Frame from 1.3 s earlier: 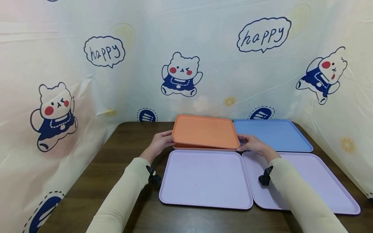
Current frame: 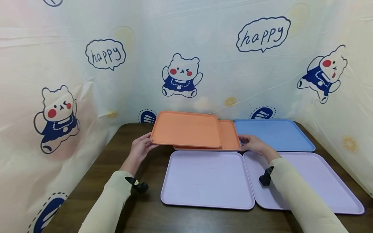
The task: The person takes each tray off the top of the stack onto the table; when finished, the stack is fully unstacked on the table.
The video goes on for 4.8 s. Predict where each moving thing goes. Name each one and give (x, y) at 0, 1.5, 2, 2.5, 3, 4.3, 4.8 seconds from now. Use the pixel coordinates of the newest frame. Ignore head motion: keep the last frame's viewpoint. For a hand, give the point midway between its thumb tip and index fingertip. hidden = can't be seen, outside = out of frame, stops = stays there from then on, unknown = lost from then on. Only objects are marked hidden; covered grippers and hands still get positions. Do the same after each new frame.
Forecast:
orange tray: (186, 129) (139, 136) (138, 140) (137, 139) (141, 138) (145, 136) (145, 136)
left hand: (147, 135) (97, 146) (96, 148) (98, 151) (102, 150) (107, 148) (112, 140)

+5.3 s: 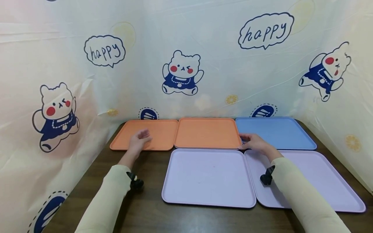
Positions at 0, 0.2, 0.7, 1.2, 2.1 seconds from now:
left hand: (144, 133) (156, 133) (170, 130) stops

